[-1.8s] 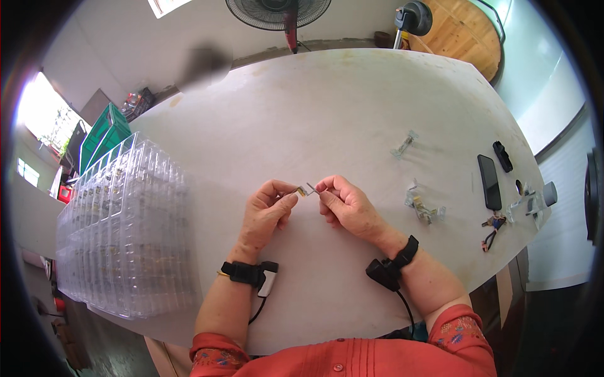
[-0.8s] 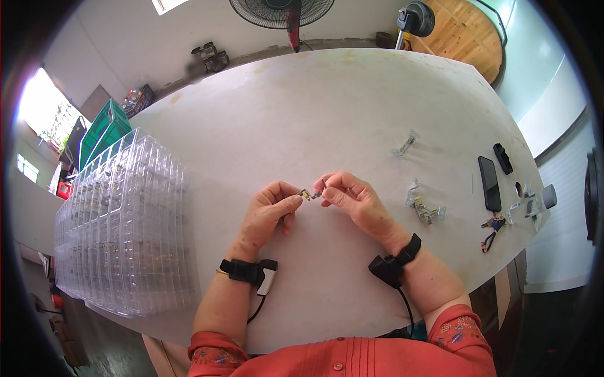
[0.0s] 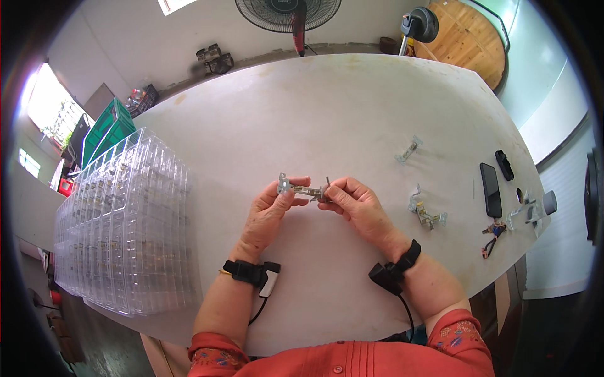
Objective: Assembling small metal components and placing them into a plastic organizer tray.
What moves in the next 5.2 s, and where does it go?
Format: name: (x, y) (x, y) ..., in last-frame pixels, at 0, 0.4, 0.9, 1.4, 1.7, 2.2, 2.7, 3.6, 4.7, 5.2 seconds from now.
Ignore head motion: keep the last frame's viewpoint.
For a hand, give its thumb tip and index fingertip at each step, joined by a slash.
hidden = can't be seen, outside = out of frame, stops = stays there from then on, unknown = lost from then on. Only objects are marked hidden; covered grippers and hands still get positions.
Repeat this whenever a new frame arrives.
thin metal pin: (328, 182) (316, 195) (313, 198) (311, 198) (320, 189) (323, 188) (317, 194) (320, 188) (319, 191) (318, 193)
metal bracket with brass contacts: (302, 189) (298, 192) (300, 195) (305, 203) (313, 214) (302, 195) (300, 194) (313, 207) (309, 179) (316, 188)
left hand: (291, 190)/(304, 180) (295, 193)/(301, 199) (300, 197)/(302, 200) (310, 206)/(309, 207) (317, 216)/(314, 216) (300, 194)/(305, 203) (296, 192)/(302, 201) (320, 215)/(315, 214) (303, 196)/(308, 190) (311, 206)/(308, 189)
right hand: (334, 188)/(326, 191) (321, 200)/(321, 205) (319, 204)/(319, 205) (318, 203)/(315, 205) (326, 197)/(326, 198) (328, 194)/(327, 199) (323, 200)/(323, 204) (326, 195)/(323, 195) (327, 196)/(326, 200) (326, 198)/(326, 203)

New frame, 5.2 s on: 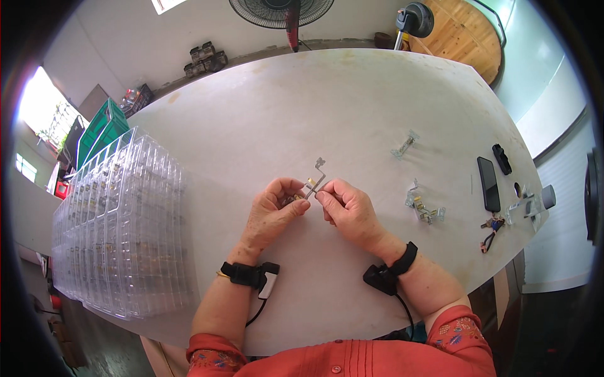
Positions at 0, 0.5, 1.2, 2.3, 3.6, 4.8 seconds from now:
thin metal pin: (312, 189) (311, 193) (321, 181) (321, 178) (287, 266) (297, 314)
metal bracket with brass contacts: (310, 185) (290, 191) (299, 187) (118, 269) hidden hidden
left hand: (306, 203)/(302, 186) (286, 187)/(289, 190) (299, 193)/(285, 196) (102, 254)/(102, 263) (331, 225)/(322, 222) (387, 155)/(379, 145)
right hand: (321, 195)/(321, 200) (319, 198)/(320, 206) (328, 187)/(328, 195) (329, 182)/(328, 189) (300, 265)/(296, 264) (308, 310)/(306, 306)

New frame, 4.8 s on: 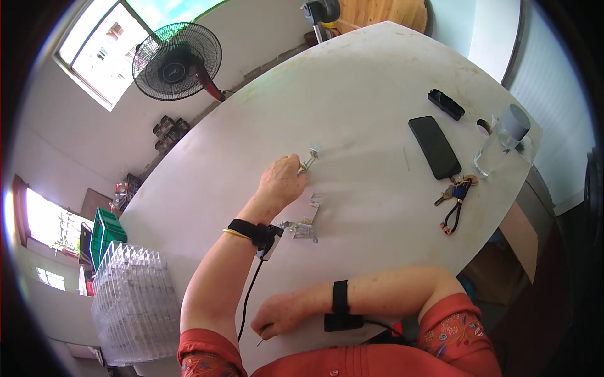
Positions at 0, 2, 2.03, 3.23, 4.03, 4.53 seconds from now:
thin metal pin: (260, 341) (219, 224) (217, 223) (219, 234) (215, 221) (225, 233)
metal bracket with brass contacts: (308, 162) (229, 244) (228, 244) (211, 247) (212, 246) (207, 247)
left hand: (303, 174)/(294, 167) (239, 247)/(242, 235) (238, 247)/(241, 236) (211, 243)/(228, 251) (214, 244)/(230, 253) (207, 244)/(222, 253)
right hand: (267, 337)/(269, 333) (222, 226)/(229, 226) (221, 227)/(227, 227) (223, 236)/(231, 237) (217, 226)/(225, 225) (226, 236)/(235, 235)

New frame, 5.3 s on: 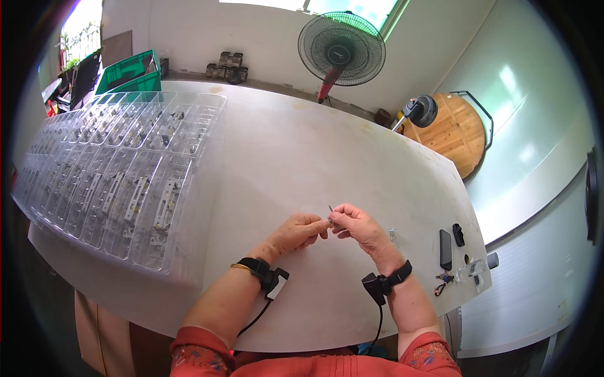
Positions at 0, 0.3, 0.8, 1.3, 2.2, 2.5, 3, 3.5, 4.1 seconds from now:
thin metal pin: (331, 209) (333, 207) (343, 200) (335, 204) (326, 203) (328, 205) (331, 199) (329, 202) (328, 204)
metal bracket with brass contacts: (329, 224) (325, 213) (323, 213) (316, 204) (316, 203) (325, 209) (331, 219) (316, 203) (316, 203)
left hand: (327, 220)/(323, 236) (320, 210)/(320, 228) (303, 195)/(324, 226) (309, 199)/(322, 198) (310, 200)/(317, 206) (319, 207)/(324, 212) (326, 214)/(328, 219) (309, 197)/(317, 208) (308, 198)/(317, 207)
right hand: (333, 212)/(330, 218) (338, 207)/(334, 207) (342, 208)/(339, 207) (338, 208)/(332, 208) (330, 208)/(329, 209) (332, 209)/(332, 203) (333, 203)/(333, 204) (333, 206)/(331, 210) (332, 207)/(330, 211)

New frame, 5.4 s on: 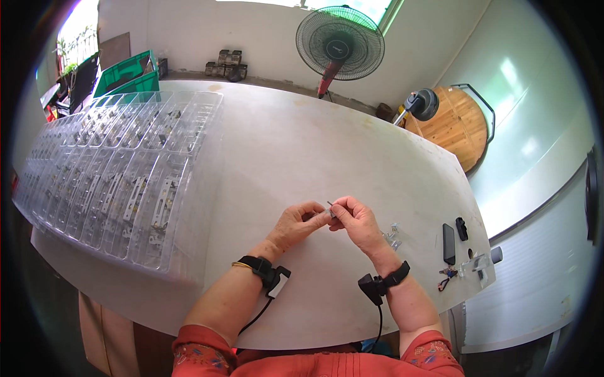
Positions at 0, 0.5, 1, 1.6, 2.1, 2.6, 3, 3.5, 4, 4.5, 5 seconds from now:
thin metal pin: (330, 204) (346, 194) (332, 206) (330, 212) (325, 225) (326, 220) (326, 221) (321, 223) (321, 224) (321, 224) (331, 243)
metal bracket with brass contacts: (327, 216) (333, 209) (329, 198) (329, 201) (313, 208) (305, 208) (300, 207) (233, 122) (179, 118) hidden hidden
left hand: (326, 213)/(327, 215) (323, 213)/(328, 217) (322, 212)/(322, 206) (320, 211)/(314, 207) (315, 207)/(310, 213) (297, 202)/(289, 205) (299, 213)/(288, 212) (230, 135)/(217, 142) (181, 115)/(171, 122) (239, 140)/(223, 142) (334, 239)/(328, 237)
right hand: (335, 204)/(331, 208) (350, 196)/(347, 199) (337, 209)/(338, 209) (334, 216)/(336, 220) (330, 228)/(329, 234) (331, 226)/(328, 231) (332, 227)/(329, 231) (327, 227)/(325, 231) (327, 228)/(325, 233) (328, 229)/(324, 234) (336, 244)/(331, 249)

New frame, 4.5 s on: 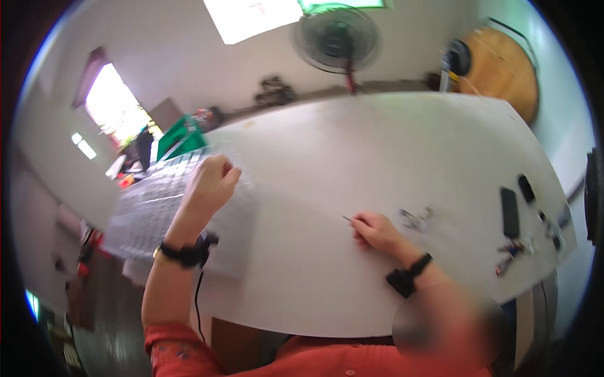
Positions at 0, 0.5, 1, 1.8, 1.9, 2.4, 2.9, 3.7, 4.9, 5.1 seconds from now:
thin metal pin: (347, 219) (344, 236) (349, 242) (349, 246) (349, 247) (349, 249) (351, 259) (527, 258) hidden hidden
bunch of metal brackets: (415, 220) (415, 220) (398, 217) (469, 194) (475, 194) (484, 204) stops
left hand: (236, 172)/(229, 176) (342, 232)/(340, 230) (341, 233)/(339, 239) (343, 237)/(339, 243) (343, 238)/(340, 243) (342, 241)/(340, 245) (348, 250)/(347, 250) (345, 248)/(349, 245) (335, 246)/(339, 243) (333, 247)/(337, 244)
right hand: (354, 222)/(353, 228) (349, 236)/(349, 242) (393, 223)/(397, 207) (468, 201)/(472, 199) (474, 201)/(479, 199) (383, 241)/(384, 233) (358, 266)/(357, 266) (526, 260)/(527, 263) (558, 259)/(556, 263) (561, 247)/(559, 251)

